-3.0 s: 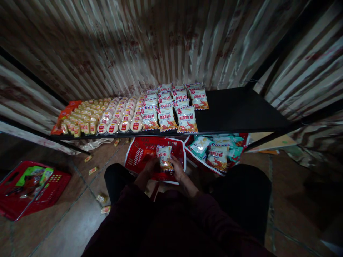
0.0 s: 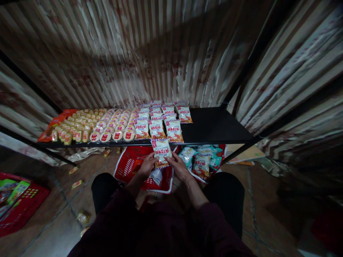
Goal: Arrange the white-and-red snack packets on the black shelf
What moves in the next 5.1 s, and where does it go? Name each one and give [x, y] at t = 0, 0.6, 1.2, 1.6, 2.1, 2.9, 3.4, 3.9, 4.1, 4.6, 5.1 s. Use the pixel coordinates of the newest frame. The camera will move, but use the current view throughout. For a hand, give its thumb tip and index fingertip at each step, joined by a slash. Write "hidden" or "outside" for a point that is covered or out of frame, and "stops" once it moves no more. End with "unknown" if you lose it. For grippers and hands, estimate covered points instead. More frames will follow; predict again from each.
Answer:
white-and-red snack packet: [162, 152] [178, 145] [190, 141] [196, 135] [195, 129] [193, 125] [190, 123] [189, 122] stops
left hand: [160, 158]/[159, 154] [175, 154]/[173, 146] [187, 147]/[182, 144] [191, 143]/[187, 138] [195, 141]/[191, 132] [194, 137]/[190, 127] [194, 135]/[189, 126] [192, 134]/[187, 126] [192, 134]/[187, 126] [192, 133]/[187, 124] [193, 128]/[189, 119]
right hand: [167, 158]/[166, 150] [184, 151]/[183, 145] [197, 144]/[196, 139] [202, 138]/[200, 135] [201, 131]/[199, 129] [197, 126]/[197, 125] [195, 124]/[194, 124] [194, 123]/[194, 123] [193, 123]/[193, 124] [196, 118]/[196, 118] unknown

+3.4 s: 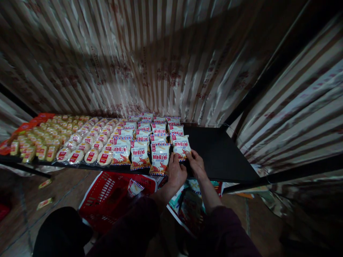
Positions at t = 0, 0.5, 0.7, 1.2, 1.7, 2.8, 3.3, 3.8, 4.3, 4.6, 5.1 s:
left hand: [183, 167]/[178, 153] [181, 165]/[177, 152] [181, 165]/[177, 152] [181, 165]/[176, 150] [183, 158]/[179, 143] [183, 157]/[178, 143] [185, 160]/[178, 143] [172, 176]/[176, 160] [157, 181]/[163, 169] [156, 177]/[161, 167] [153, 177]/[158, 166]
right hand: [186, 151]/[186, 149] [185, 150]/[185, 148] [184, 150]/[184, 148] [188, 143]/[189, 141] unknown

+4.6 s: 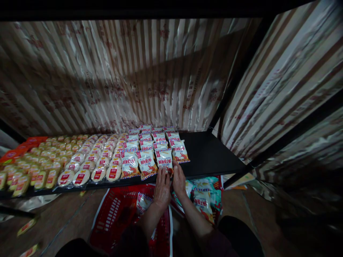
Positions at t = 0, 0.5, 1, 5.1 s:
right hand: [176, 167]/[173, 161] [171, 162]/[172, 156] [170, 163]/[173, 156] [148, 218]/[151, 206]

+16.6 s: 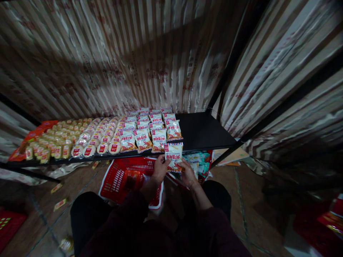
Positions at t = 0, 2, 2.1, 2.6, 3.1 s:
white-and-red snack packet: [174, 157] [178, 137] [178, 137] stops
right hand: [177, 164]/[175, 156] [183, 142]/[183, 139] [183, 142]/[183, 139] [182, 140]/[182, 138] [181, 139]/[181, 138]

